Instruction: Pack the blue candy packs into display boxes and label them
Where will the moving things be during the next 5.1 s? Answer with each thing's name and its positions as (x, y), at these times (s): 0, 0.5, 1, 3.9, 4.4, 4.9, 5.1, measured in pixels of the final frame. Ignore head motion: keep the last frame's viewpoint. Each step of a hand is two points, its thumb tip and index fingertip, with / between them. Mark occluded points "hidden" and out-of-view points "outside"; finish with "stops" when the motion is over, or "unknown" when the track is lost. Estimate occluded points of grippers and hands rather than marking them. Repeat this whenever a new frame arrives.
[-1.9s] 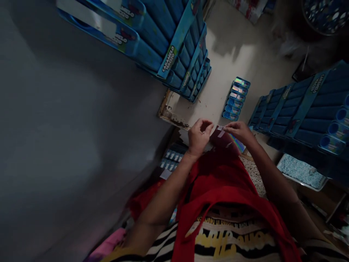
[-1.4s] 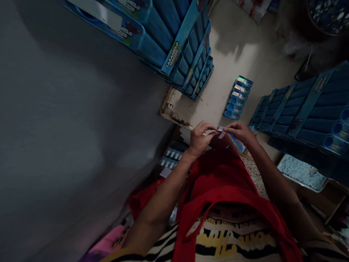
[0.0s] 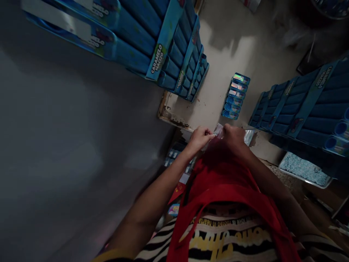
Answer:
holographic sticker sheet: (229, 138) (227, 139) (220, 134) hidden hidden hidden hidden
small holographic sticker strip: hidden (204, 137) (205, 130) hidden (219, 88) stops
left hand: (214, 136)/(211, 137) (200, 136)/(198, 136) (205, 128)/(202, 127) unknown
right hand: (223, 129)/(225, 131) (235, 125)/(238, 121) (231, 111)/(230, 118) (234, 100)/(245, 100) (224, 93)/(231, 85) (221, 93)/(225, 97) (225, 92)/(228, 95)

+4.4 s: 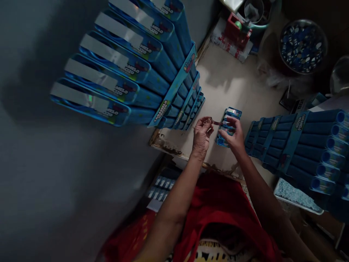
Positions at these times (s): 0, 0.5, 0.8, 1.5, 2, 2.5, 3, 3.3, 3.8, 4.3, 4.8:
small holographic sticker strip: (215, 123) (213, 125) (216, 125) (215, 134) (212, 137) (212, 136) (214, 137) stops
left hand: (212, 119)/(209, 119) (209, 122)/(206, 124) (208, 124)/(204, 127) (216, 130)/(215, 132) (209, 137)/(210, 137) (210, 138)/(210, 137) (211, 140)/(212, 137) (213, 141)/(214, 139) (212, 140)/(214, 139) stops
right hand: (220, 129)/(226, 121) (217, 129)/(220, 131) (221, 127)/(223, 130) (215, 139)/(216, 139) (216, 138)/(219, 140) (209, 136)/(215, 139) (213, 138)/(216, 141) stops

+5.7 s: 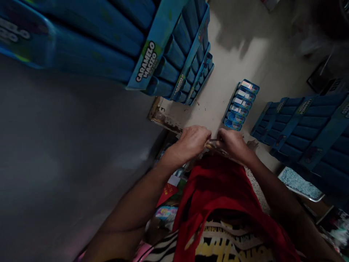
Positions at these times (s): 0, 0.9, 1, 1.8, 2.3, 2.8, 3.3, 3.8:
small holographic sticker strip: (214, 140) (215, 153) (215, 153) (213, 149) (217, 143) (217, 141) (218, 140) (214, 150)
left hand: (207, 140)/(207, 142) (214, 155)/(212, 157) (212, 155)/(211, 157) (215, 144)/(212, 145) (214, 143)/(215, 144) (215, 144)/(215, 142) (216, 144)/(217, 143) (214, 145)/(214, 147)
right hand: (220, 141)/(219, 140) (222, 154)/(222, 157) (223, 153)/(223, 156) (217, 146)/(216, 148) (219, 143)/(217, 145) (219, 142)/(218, 144) (220, 140)/(219, 143) (222, 140)/(222, 144)

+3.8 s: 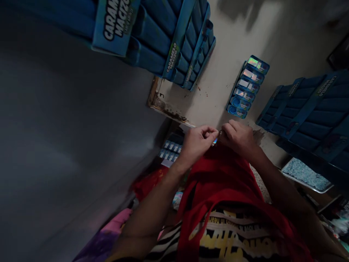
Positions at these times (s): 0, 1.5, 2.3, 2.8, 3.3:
small holographic sticker strip: (217, 138) (215, 136) (227, 129) (229, 116) (235, 102)
left hand: (217, 133)/(216, 135) (215, 139)/(213, 131) (222, 132)/(218, 129) (226, 116)/(218, 116) (230, 100)/(225, 99)
right hand: (225, 128)/(226, 132) (222, 134)/(220, 137) (238, 130)/(237, 133) (238, 116)/(237, 121) (244, 104)/(242, 111)

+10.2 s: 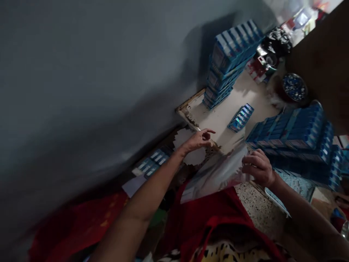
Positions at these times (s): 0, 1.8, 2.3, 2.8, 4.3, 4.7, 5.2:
holographic sticker sheet: (217, 175) (219, 140) (220, 143) (242, 157) (236, 154) (234, 149) (225, 150)
left hand: (211, 143)/(213, 133) (201, 154)/(196, 154) (212, 148)/(213, 149) (235, 145)/(238, 137) (231, 134)/(230, 136) (228, 129)/(227, 132) (222, 129)/(222, 132)

